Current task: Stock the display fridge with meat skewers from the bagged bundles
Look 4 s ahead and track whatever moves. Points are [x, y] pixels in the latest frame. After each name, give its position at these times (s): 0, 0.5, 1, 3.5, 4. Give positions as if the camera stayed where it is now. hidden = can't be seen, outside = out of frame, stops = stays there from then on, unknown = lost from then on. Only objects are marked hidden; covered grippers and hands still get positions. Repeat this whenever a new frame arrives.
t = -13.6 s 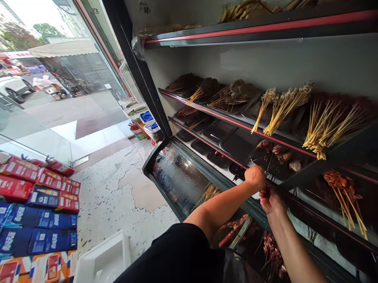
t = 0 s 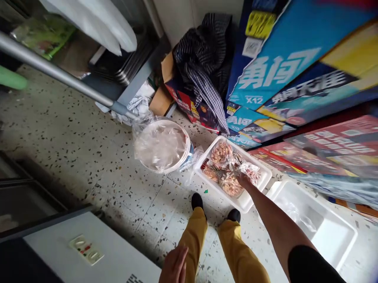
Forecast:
bundle of pale pink meat skewers: [223, 153] [218, 154] [209, 160] hidden hidden
clear plastic skewer bag: [223, 152] [218, 153] [208, 159] hidden hidden

